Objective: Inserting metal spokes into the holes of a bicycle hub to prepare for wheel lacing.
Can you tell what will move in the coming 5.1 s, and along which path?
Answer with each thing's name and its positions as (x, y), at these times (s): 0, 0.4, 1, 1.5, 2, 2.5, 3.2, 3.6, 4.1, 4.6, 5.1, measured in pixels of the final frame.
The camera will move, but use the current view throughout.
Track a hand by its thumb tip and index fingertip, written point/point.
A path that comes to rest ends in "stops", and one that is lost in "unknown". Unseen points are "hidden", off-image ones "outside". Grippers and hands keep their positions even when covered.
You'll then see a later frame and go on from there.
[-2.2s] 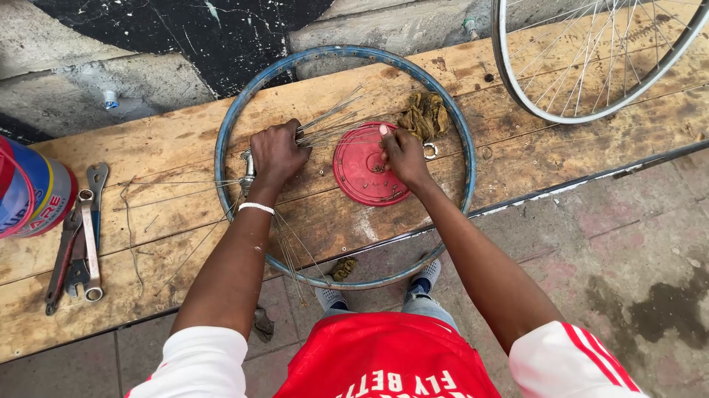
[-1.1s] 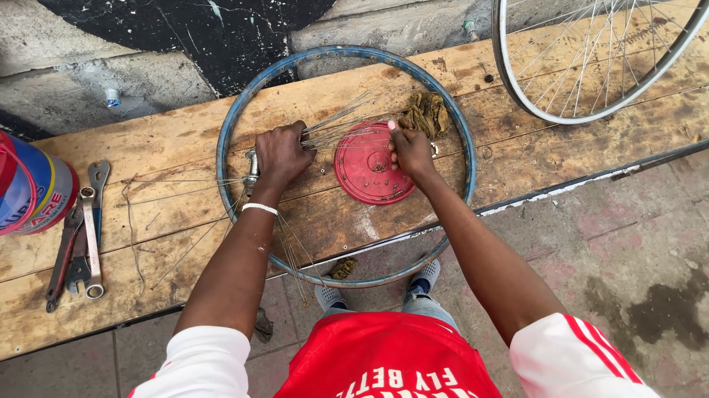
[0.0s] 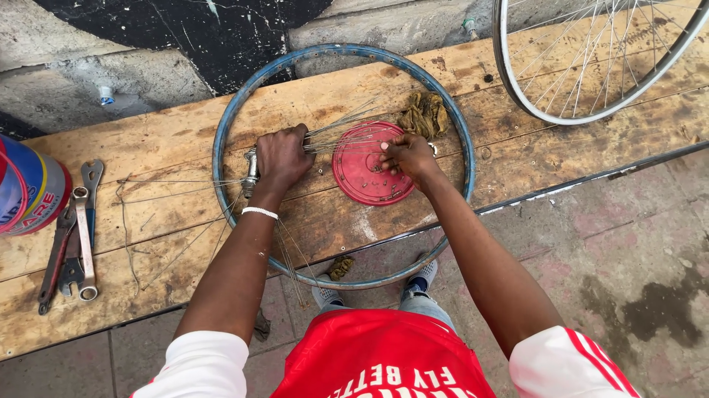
right hand: (382, 144)/(387, 146) (400, 152)/(399, 151) (378, 175)/(372, 172) (389, 160)/(383, 154) (393, 136)/(390, 132) (385, 127)/(383, 127) (382, 128)/(379, 130) (381, 137)/(383, 132) (383, 131)/(380, 132) (384, 126)/(384, 149) (384, 123)/(384, 146)

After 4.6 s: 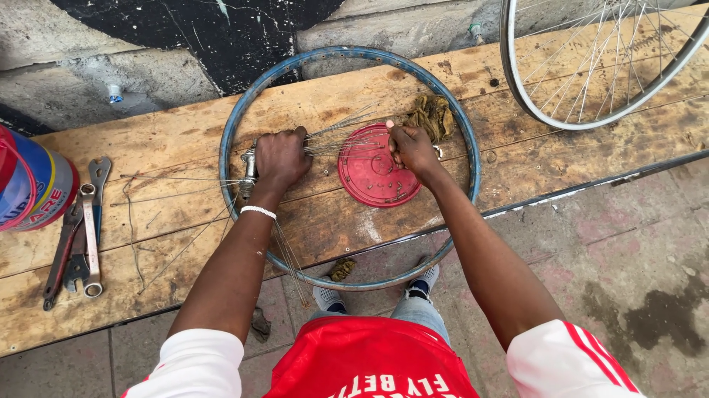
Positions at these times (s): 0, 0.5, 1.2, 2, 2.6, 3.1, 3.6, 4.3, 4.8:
right hand: (389, 127)/(389, 150) (390, 124)/(389, 147) (389, 123)/(388, 139) (384, 123)/(383, 139) (387, 126)/(385, 130) (388, 122)/(388, 131) (389, 111)/(384, 147) (408, 107)/(388, 134) (400, 148)/(396, 138)

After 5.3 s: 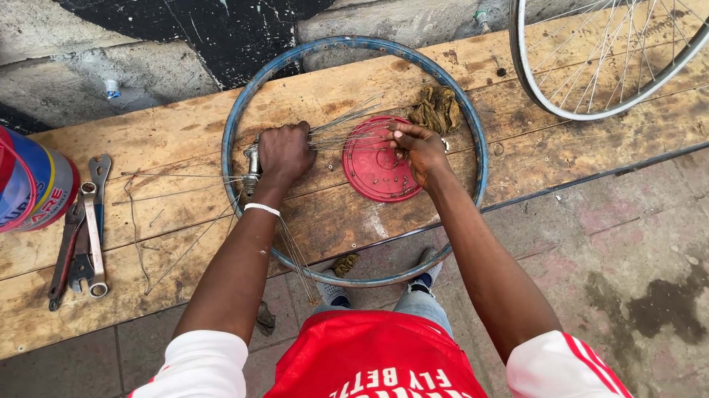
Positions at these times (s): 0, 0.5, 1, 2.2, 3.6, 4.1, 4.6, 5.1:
right hand: (395, 132)/(393, 128) (394, 123)/(398, 118) (390, 126)/(392, 122) (387, 126)/(385, 132) (391, 127)/(389, 139) (391, 116)/(384, 136) (385, 122)/(386, 133) (392, 118)/(383, 142)

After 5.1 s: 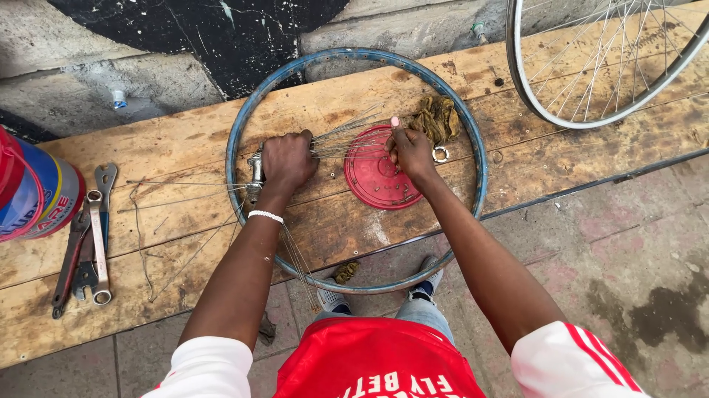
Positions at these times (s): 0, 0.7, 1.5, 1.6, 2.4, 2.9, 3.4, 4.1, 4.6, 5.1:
right hand: (395, 126)/(386, 149) (380, 147)/(380, 137) (383, 153)/(380, 140) (393, 158)/(390, 143) (391, 151)/(393, 148) (382, 148)/(383, 144) stops

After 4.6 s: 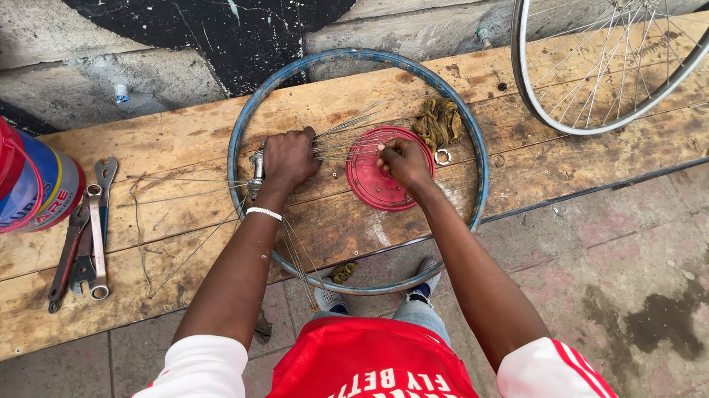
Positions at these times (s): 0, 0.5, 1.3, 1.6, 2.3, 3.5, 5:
right hand: (379, 148)/(377, 153) (382, 148)/(380, 151) (381, 152)/(376, 163) (378, 153)/(377, 154) (382, 150)/(377, 154) (381, 150)/(377, 156) (404, 154)/(400, 149)

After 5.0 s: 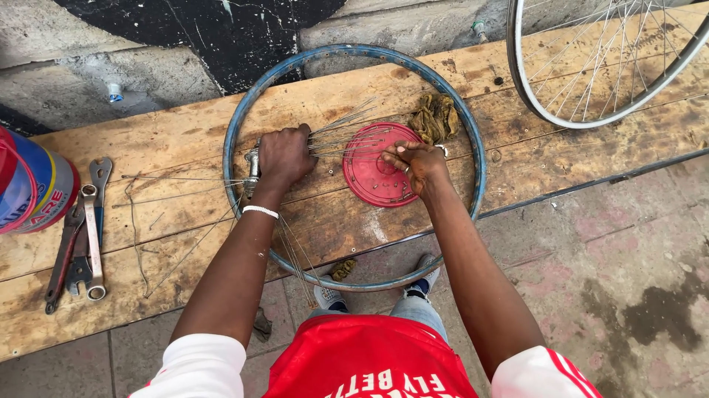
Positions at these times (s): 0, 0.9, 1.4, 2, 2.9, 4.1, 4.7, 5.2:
right hand: (400, 150)/(396, 145) (385, 144)/(380, 140) (382, 160)/(374, 155) (381, 156)/(376, 149) (369, 142)/(367, 158) (388, 164)/(380, 155) (376, 163)/(375, 159) (375, 161)/(375, 158)

